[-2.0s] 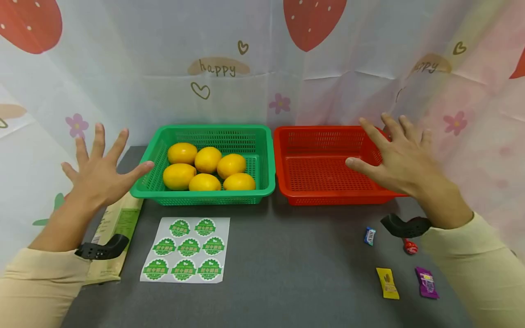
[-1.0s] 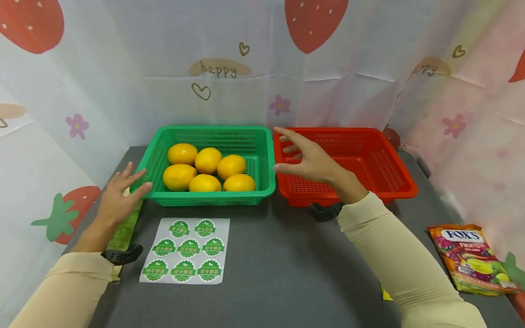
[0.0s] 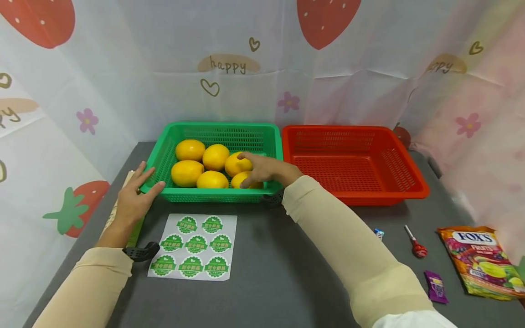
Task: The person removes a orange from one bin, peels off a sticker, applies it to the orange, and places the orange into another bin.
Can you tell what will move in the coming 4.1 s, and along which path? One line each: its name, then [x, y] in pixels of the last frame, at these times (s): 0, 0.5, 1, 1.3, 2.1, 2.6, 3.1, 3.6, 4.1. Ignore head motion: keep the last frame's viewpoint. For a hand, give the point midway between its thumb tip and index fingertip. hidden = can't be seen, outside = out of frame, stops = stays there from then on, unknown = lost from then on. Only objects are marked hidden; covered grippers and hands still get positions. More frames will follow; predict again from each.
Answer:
yellow orange: [245, 182] [245, 182] [247, 167] [268, 175] [307, 228] [305, 233] stops
left hand: [163, 174] [164, 174] [164, 174] [164, 174] [158, 171] [176, 192] [185, 211] stops
right hand: [237, 171] [237, 174] [244, 164] [264, 172] [301, 221] [300, 226] stops

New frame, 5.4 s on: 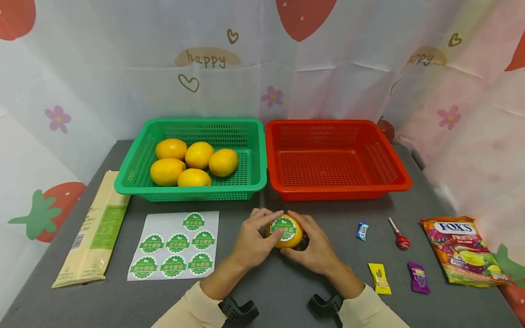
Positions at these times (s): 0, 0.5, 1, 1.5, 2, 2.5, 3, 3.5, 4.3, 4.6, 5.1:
yellow orange: [285, 232] [286, 232] [284, 231] [284, 231] [285, 230] [284, 229] [325, 163] [362, 178] stops
round green sticker: [283, 228] [286, 227] [287, 226] [286, 226] [285, 224] [284, 223] [325, 154] [364, 173] [369, 171] stops
left hand: [279, 217] [283, 218] [288, 226] [280, 215] [281, 216] [284, 223] [319, 162] [353, 175] [345, 149] [249, 149] [151, 167]
right hand: [280, 226] [280, 226] [281, 227] [286, 219] [321, 200] [383, 175] stops

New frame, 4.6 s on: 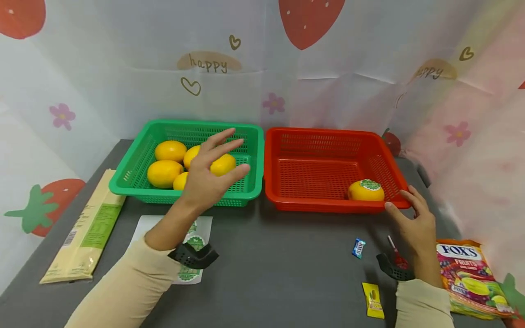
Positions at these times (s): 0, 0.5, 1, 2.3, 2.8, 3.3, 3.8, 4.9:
yellow orange: [222, 166] [222, 166] [222, 166] [222, 166] [219, 171] [220, 157] [265, 233] [268, 241]
left hand: [244, 156] [147, 168] [138, 175] [139, 175] [139, 175] [139, 175] [140, 175] [184, 212]
right hand: [383, 193] [383, 192] [386, 191] [217, 145] [218, 162] [216, 154] [260, 223] [262, 235]

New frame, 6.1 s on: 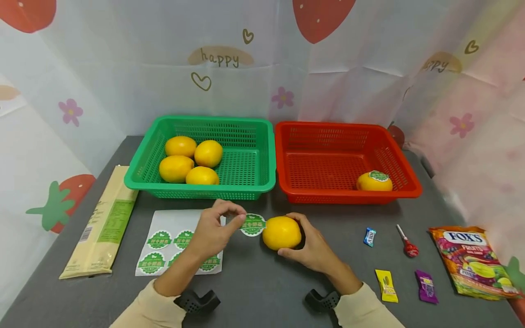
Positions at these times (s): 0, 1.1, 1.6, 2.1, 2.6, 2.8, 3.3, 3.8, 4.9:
yellow orange: [281, 233] [283, 234] [282, 232] [281, 231] [282, 232] [282, 231] [283, 232] [282, 231] [338, 169]
round green sticker: [253, 225] [286, 230] [286, 228] [284, 226] [284, 226] [284, 225] [286, 228] [285, 228] [341, 162]
left hand: [243, 212] [277, 216] [288, 226] [281, 215] [277, 216] [277, 217] [280, 218] [286, 222] [333, 166]
right hand: [278, 228] [278, 228] [277, 228] [284, 217] [286, 217] [299, 214] [399, 175] [392, 182] [392, 183]

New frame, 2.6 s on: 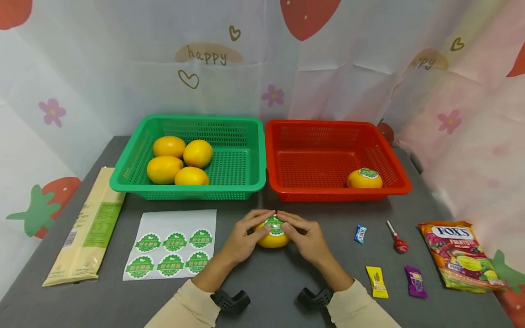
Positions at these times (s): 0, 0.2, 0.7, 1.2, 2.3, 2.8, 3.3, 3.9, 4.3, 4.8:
yellow orange: [273, 231] [272, 230] [273, 231] [273, 231] [329, 167] [339, 184] stops
round green sticker: [275, 225] [275, 224] [277, 227] [276, 227] [331, 160] [342, 179] stops
left hand: [268, 215] [268, 216] [271, 218] [277, 221] [323, 164] [329, 179] [310, 149] [153, 159] [139, 170] [141, 173]
right hand: [277, 216] [290, 213] [388, 172] [382, 179] [382, 180] [381, 180] [381, 180] [381, 180] [382, 179] [342, 140]

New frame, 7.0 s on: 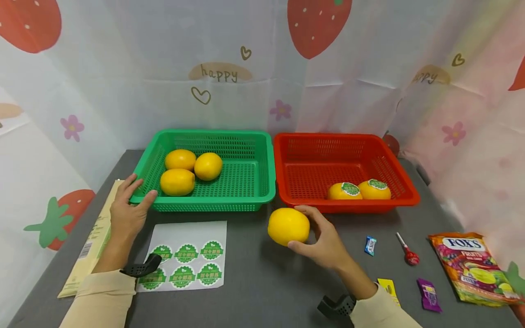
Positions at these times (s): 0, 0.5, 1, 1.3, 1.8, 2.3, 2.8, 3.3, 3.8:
yellow orange: [289, 227] [292, 243] stops
round green sticker: [212, 250] [212, 250] [212, 250] [212, 250] [212, 248] [227, 236] [291, 239] stops
left hand: [154, 184] [149, 182] [209, 222] [209, 230] [211, 235] [222, 225] [285, 225] [289, 227] [296, 236]
right hand: [287, 220] [289, 234] stops

